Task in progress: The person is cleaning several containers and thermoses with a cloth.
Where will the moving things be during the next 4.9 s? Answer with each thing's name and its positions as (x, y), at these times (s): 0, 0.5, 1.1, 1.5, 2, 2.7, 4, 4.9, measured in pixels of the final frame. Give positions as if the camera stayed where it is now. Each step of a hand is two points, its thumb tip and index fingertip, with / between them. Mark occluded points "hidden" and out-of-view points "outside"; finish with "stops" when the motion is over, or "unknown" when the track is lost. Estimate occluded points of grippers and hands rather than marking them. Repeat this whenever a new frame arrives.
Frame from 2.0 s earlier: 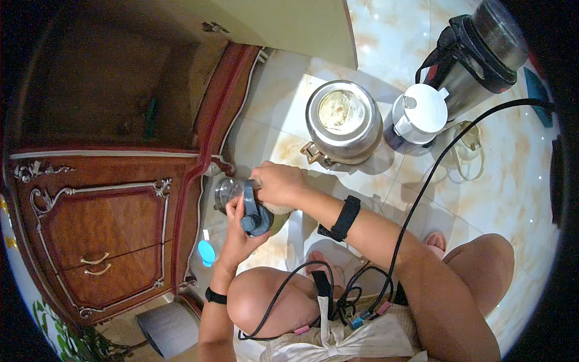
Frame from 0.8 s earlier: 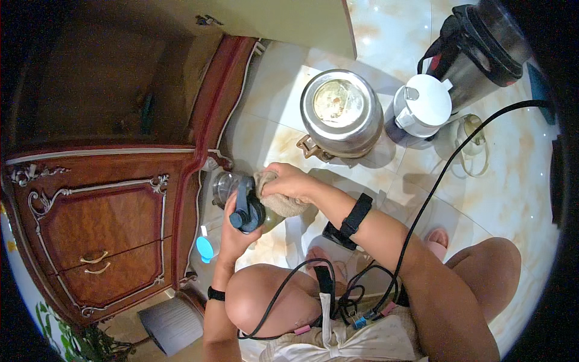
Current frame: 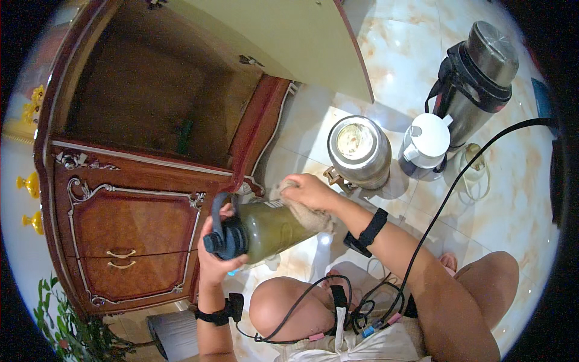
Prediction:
green translucent water bottle with dark lid: (267, 230) (241, 217) (238, 224) (243, 217) (238, 220) (251, 225) (226, 215) (267, 232)
beige cleaning cloth: (306, 212) (285, 192) (292, 213) (309, 219) (311, 221) (262, 182) (313, 207) (268, 190)
left hand: (249, 255)/(229, 217) (220, 223)/(207, 208) (198, 230)/(199, 223) (186, 238)/(206, 227) (185, 238)/(203, 227) (221, 223)/(212, 205) (199, 223)/(185, 201) (276, 249)/(252, 214)
right hand: (283, 193)/(284, 188) (276, 216)/(276, 198) (281, 200)/(280, 187) (293, 182)/(287, 183) (295, 179)/(286, 184) (270, 211)/(262, 193) (304, 190)/(304, 178) (268, 201)/(262, 186)

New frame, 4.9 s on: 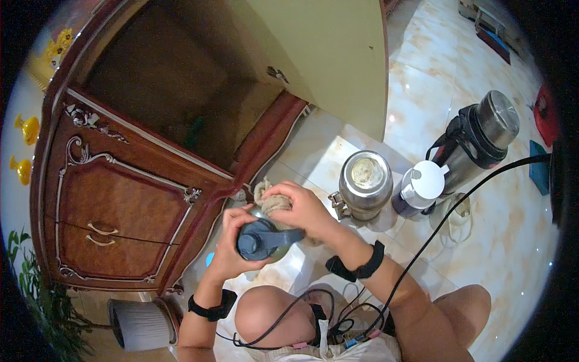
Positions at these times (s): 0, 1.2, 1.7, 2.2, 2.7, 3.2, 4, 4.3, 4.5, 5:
green translucent water bottle with dark lid: (270, 239) (260, 241) (262, 260) (276, 263) stops
beige cleaning cloth: (273, 201) (324, 249) (327, 245) (311, 254) (310, 278) (412, 285) hidden hidden hidden hidden
left hand: (270, 258)/(254, 220) (236, 253)/(212, 224) (255, 284)/(231, 260) (221, 281)/(210, 259) (252, 303)/(243, 280) (265, 313)/(263, 304) unknown
right hand: (271, 211)/(267, 196) (312, 227)/(307, 237) (316, 223)/(314, 230) (310, 237)/(300, 239) (311, 260)/(306, 270) (416, 240)/(397, 251) unknown

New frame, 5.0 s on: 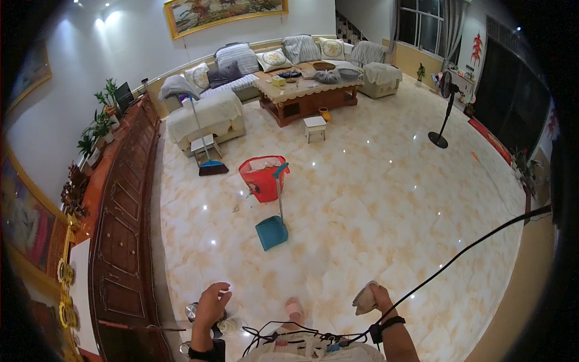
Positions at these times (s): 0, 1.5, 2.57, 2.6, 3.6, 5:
beige cleaning cloth: (365, 300) (219, 201) (177, 146) (179, 143) (265, 111) (377, 115)
left hand: (231, 294)/(229, 287) (212, 209)/(211, 208) (171, 139)/(169, 135) (175, 136)/(173, 132) (215, 85)/(212, 90) (334, 70)/(334, 71)
right hand: (374, 285)/(371, 288) (221, 186)/(215, 193) (176, 139)/(175, 143) (178, 137)/(177, 141) (273, 106)/(272, 111) (385, 113)/(381, 113)

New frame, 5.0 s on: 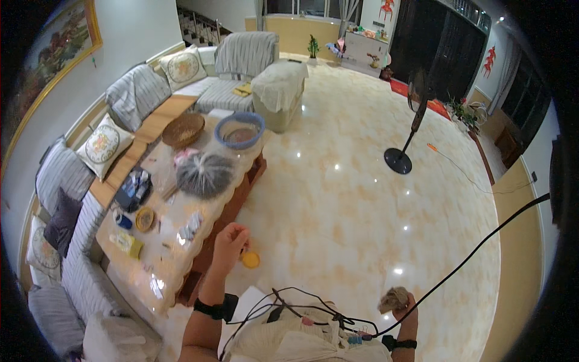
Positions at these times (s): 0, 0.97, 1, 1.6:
beige cleaning cloth: (394, 300) (282, 145) (278, 144) (247, 155)
left hand: (244, 231)/(245, 232) (216, 166)/(225, 174) (217, 166)/(225, 174) (268, 217)/(271, 219)
right hand: (406, 290)/(397, 288) (284, 135)/(283, 138) (280, 135)/(278, 137) (247, 149)/(248, 149)

